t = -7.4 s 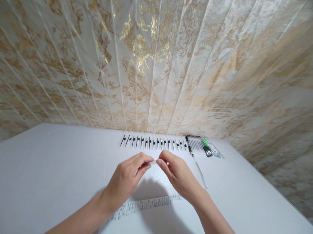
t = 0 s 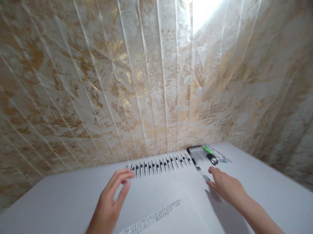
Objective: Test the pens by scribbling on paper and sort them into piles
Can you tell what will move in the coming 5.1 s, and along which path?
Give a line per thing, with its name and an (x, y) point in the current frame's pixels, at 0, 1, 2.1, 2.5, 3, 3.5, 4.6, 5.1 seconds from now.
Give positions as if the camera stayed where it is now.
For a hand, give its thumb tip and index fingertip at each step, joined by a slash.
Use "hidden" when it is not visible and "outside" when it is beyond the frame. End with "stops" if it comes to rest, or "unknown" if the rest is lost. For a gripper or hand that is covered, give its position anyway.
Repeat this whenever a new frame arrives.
clear pen with black end: (207, 179) (209, 185) stops
clear pen barrel: hidden (125, 212) (145, 202) (146, 204) (123, 185) (124, 187) (148, 204) (152, 208)
small black end cap: hidden (126, 210) (154, 214) (154, 214) (154, 214) (154, 214) (168, 185) (166, 200)
right hand: (211, 180)/(210, 177) (194, 196)/(187, 188) (157, 202)/(153, 197) (157, 202)/(153, 203) (164, 184)/(162, 186) (164, 185)/(161, 186) (170, 186)/(166, 188) (166, 203)/(162, 204)

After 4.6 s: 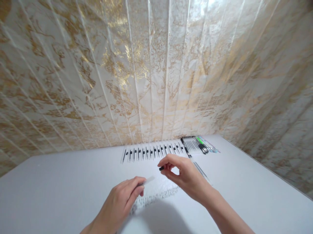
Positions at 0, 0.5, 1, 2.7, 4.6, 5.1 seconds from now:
clear pen barrel: (141, 185) (144, 188) (145, 191) (156, 208) (201, 183) (200, 183)
small black end cap: (161, 168) (159, 182) hidden (168, 200) (215, 183) (215, 183)
left hand: (142, 186)/(146, 187) (144, 190)/(149, 194) (146, 195)/(149, 196) unknown
right hand: (163, 169)/(160, 171) (159, 184)/(155, 185) (154, 185)/(163, 200) (163, 201)/(161, 210) (185, 182)/(188, 189) (185, 183)/(189, 189)

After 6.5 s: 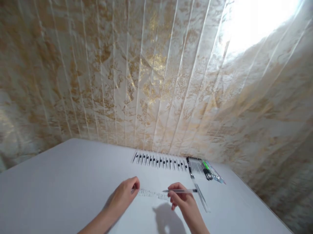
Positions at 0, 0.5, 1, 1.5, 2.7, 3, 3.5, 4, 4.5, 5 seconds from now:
clear pen barrel: (180, 191) (156, 182) (158, 176) (205, 190) (202, 190) stops
small black end cap: (195, 190) (168, 179) (170, 164) (197, 175) (194, 174) stops
clear pen barrel: (133, 157) (133, 157) (133, 157) (133, 157) (134, 177) (134, 184) (130, 176) (123, 175) (127, 179) (130, 178)
black ink refill: (135, 157) (135, 157) (135, 157) (135, 157) hidden hidden (133, 187) (151, 174) (141, 180) hidden
small black end cap: (137, 156) (137, 156) (137, 156) (137, 156) (131, 164) (131, 186) (137, 188) stops
left hand: (135, 189)/(137, 190) (136, 190)/(138, 191) (136, 192)/(140, 191) (138, 186)/(139, 188) (128, 164)/(137, 162) (128, 183)/(139, 181) (128, 177)/(131, 178) (125, 175)/(127, 176) (130, 178)/(133, 180) (131, 178)/(135, 177)
right hand: (168, 190)/(168, 191) (148, 182)/(149, 185) (157, 174)/(156, 179) (207, 188)/(206, 190) (194, 182)/(192, 177) (170, 187)/(165, 182) (143, 182)/(139, 183) (163, 174)/(162, 177) (152, 178)/(152, 179) (141, 188)/(136, 187)

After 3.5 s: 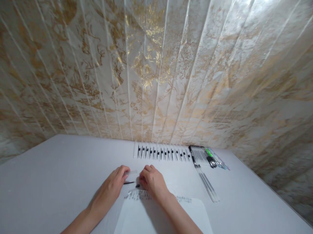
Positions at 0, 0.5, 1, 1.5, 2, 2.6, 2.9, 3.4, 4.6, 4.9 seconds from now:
clear pen barrel: (128, 174) (121, 174) (125, 177) (128, 178) (133, 178) (135, 184) stops
black ink refill: (133, 183) (152, 168) (142, 177) hidden hidden hidden hidden hidden hidden hidden
small black end cap: (138, 186) (138, 186) (138, 186) (137, 184) (145, 175) (146, 178) (146, 180) (147, 183) stops
left hand: (126, 176)/(129, 177) (122, 174)/(125, 174) (128, 177)/(132, 179) (129, 179)/(133, 177) (131, 179)/(134, 180) (132, 185)/(136, 186) (134, 184)/(137, 186) (134, 186)/(138, 189) stops
right hand: (144, 179)/(140, 180) (166, 170)/(165, 173) (154, 176)/(153, 177) (142, 186)/(136, 186) (146, 177)/(144, 176) (145, 175)/(145, 190) (145, 175)/(146, 183) (148, 175)/(150, 187) (146, 179)/(149, 190) (146, 177)/(148, 194)

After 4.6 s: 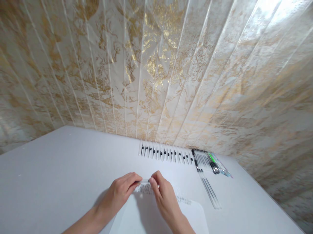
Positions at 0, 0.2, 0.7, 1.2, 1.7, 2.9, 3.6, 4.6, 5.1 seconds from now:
clear pen barrel: (140, 181) (140, 182) (150, 181) (214, 208) (213, 209) (212, 207) (168, 200) (214, 182) (214, 188)
small black end cap: (149, 181) (148, 182) (162, 171) (234, 218) (231, 215) (232, 216) (189, 191) (201, 175) (205, 170)
left hand: (138, 182)/(141, 187) (138, 184)/(143, 186) (141, 177)/(146, 176) (133, 183)/(134, 187) (129, 193)/(128, 198) (120, 192)/(121, 193) (148, 209)/(147, 216) (140, 154)/(142, 149) (143, 147)/(143, 142)
right hand: (150, 177)/(152, 188) (150, 175)/(151, 193) (137, 185)/(139, 194) (197, 198)/(199, 206) (196, 201)/(199, 210) (194, 197)/(190, 198) (156, 204)/(156, 207) (217, 183)/(219, 192) (213, 179)/(211, 180)

